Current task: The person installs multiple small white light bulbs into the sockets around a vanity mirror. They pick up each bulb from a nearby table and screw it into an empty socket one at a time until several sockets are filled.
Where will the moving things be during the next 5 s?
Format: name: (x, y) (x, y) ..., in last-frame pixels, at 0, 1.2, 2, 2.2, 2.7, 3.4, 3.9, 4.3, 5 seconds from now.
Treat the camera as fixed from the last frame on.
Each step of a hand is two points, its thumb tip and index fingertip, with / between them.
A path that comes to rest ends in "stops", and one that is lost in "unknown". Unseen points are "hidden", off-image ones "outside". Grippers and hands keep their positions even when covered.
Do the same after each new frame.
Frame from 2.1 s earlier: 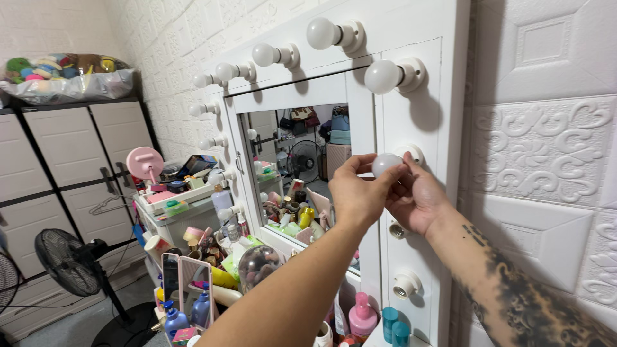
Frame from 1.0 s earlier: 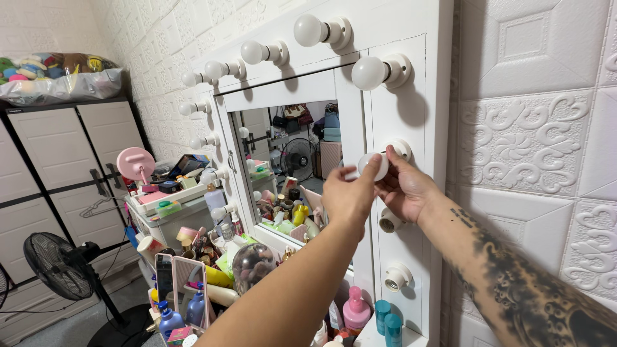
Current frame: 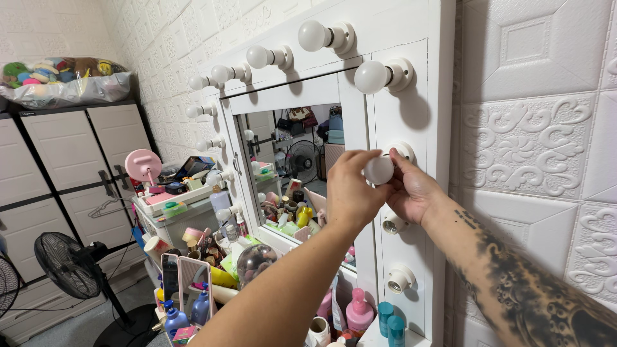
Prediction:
left hand: (387, 185)/(378, 153) (394, 187)/(373, 156) (390, 172)/(370, 162) (383, 181)/(382, 157) (398, 185)/(364, 168) (388, 178)/(372, 152) (381, 186)/(383, 149) (387, 160)/(368, 167) (389, 164)/(371, 167)

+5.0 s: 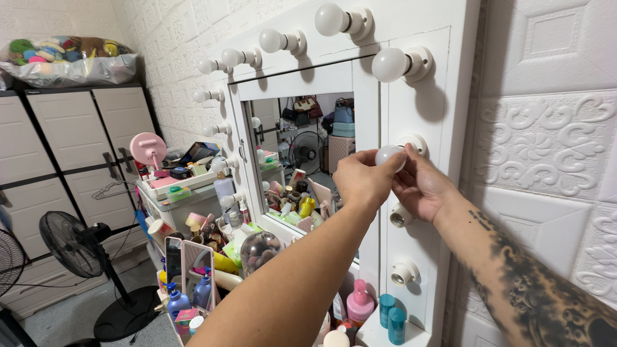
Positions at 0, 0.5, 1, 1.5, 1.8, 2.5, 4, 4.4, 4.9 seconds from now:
small white light bulb: (390, 158) (403, 167) stops
left hand: (401, 156)/(381, 158) (339, 172)/(356, 172) (328, 203)/(371, 199) outside/(459, 345) outside outside outside outside outside
right hand: (411, 146)/(398, 155) (446, 158)/(422, 165) (528, 200)/(479, 203) outside unknown

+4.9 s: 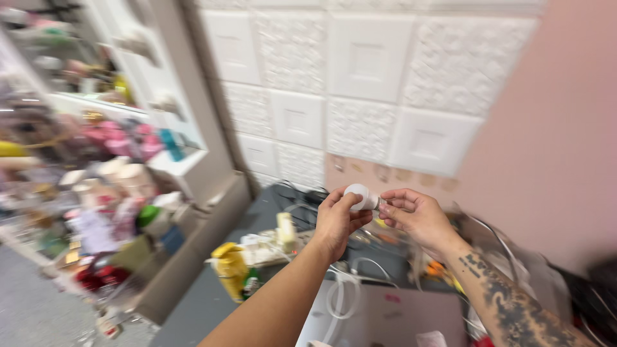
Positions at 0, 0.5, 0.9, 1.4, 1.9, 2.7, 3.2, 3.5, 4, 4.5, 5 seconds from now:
small white light bulb: (360, 198) (195, 156) (41, 153) (74, 107) (141, 84) (153, 74) (153, 77) stops
left hand: (357, 196)/(359, 190) (169, 151)/(187, 146) outside/(22, 143) (57, 110)/(58, 97) (124, 76)/(131, 81) (140, 68)/(139, 69) (144, 86)/(135, 59) (142, 72)/(133, 67) (140, 66)/(142, 76) stops
right hand: (386, 207)/(383, 200) (233, 157)/(229, 149) (91, 145)/(88, 135) (101, 88)/(99, 97) (158, 70)/(149, 81) (170, 64)/(165, 81) (172, 65)/(174, 75) (172, 65)/(175, 73) (170, 64)/(173, 72) stops

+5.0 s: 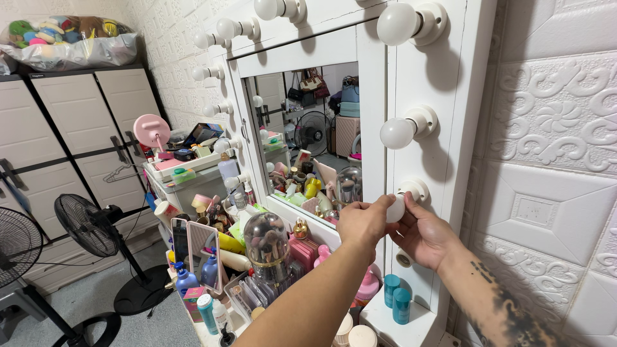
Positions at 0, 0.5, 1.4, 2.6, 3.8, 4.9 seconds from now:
left hand: (390, 196)/(381, 212) (402, 215)/(391, 196) (405, 222)/(398, 194) (408, 222)/(384, 194) (401, 203)/(378, 207) (391, 199)/(382, 212)

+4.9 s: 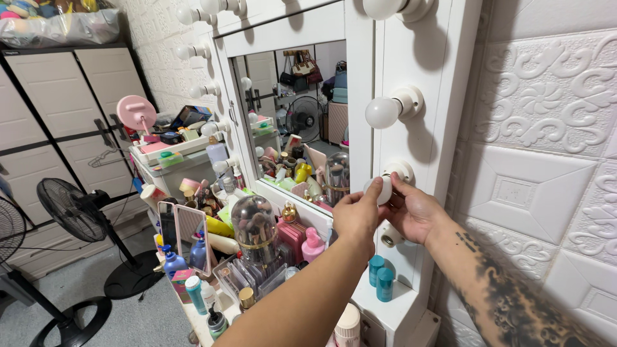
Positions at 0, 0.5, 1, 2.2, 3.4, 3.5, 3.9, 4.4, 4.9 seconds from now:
left hand: (378, 180)/(370, 195) (383, 203)/(372, 176) (366, 181)/(367, 198) (373, 181)/(370, 193) (382, 183)/(373, 196) (383, 184)/(374, 197) (381, 184)/(374, 199) (315, 188)/(322, 194) (89, 263)/(165, 232)
right hand: (397, 173)/(385, 180) (399, 172)/(387, 181) (396, 174)/(388, 180) (397, 176)/(389, 182) (396, 176)/(390, 185) (396, 176)/(389, 185) (396, 180)/(387, 189) (405, 181)/(400, 186) (423, 214)/(356, 211)

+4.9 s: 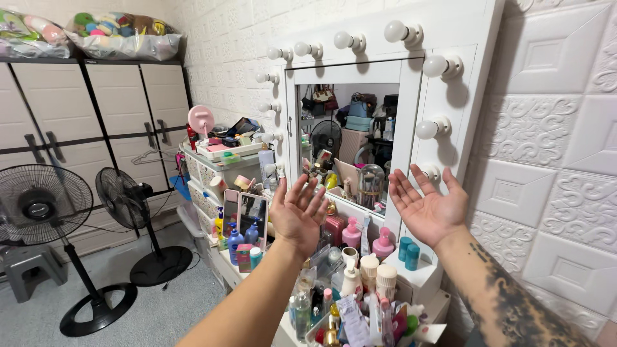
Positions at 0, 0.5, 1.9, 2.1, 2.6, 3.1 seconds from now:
left hand: (280, 182)/(305, 176) (262, 202)/(301, 188) (284, 194)/(319, 183) unknown
right hand: (446, 168)/(412, 169) (462, 187)/(426, 182) (472, 179)/(437, 180) stops

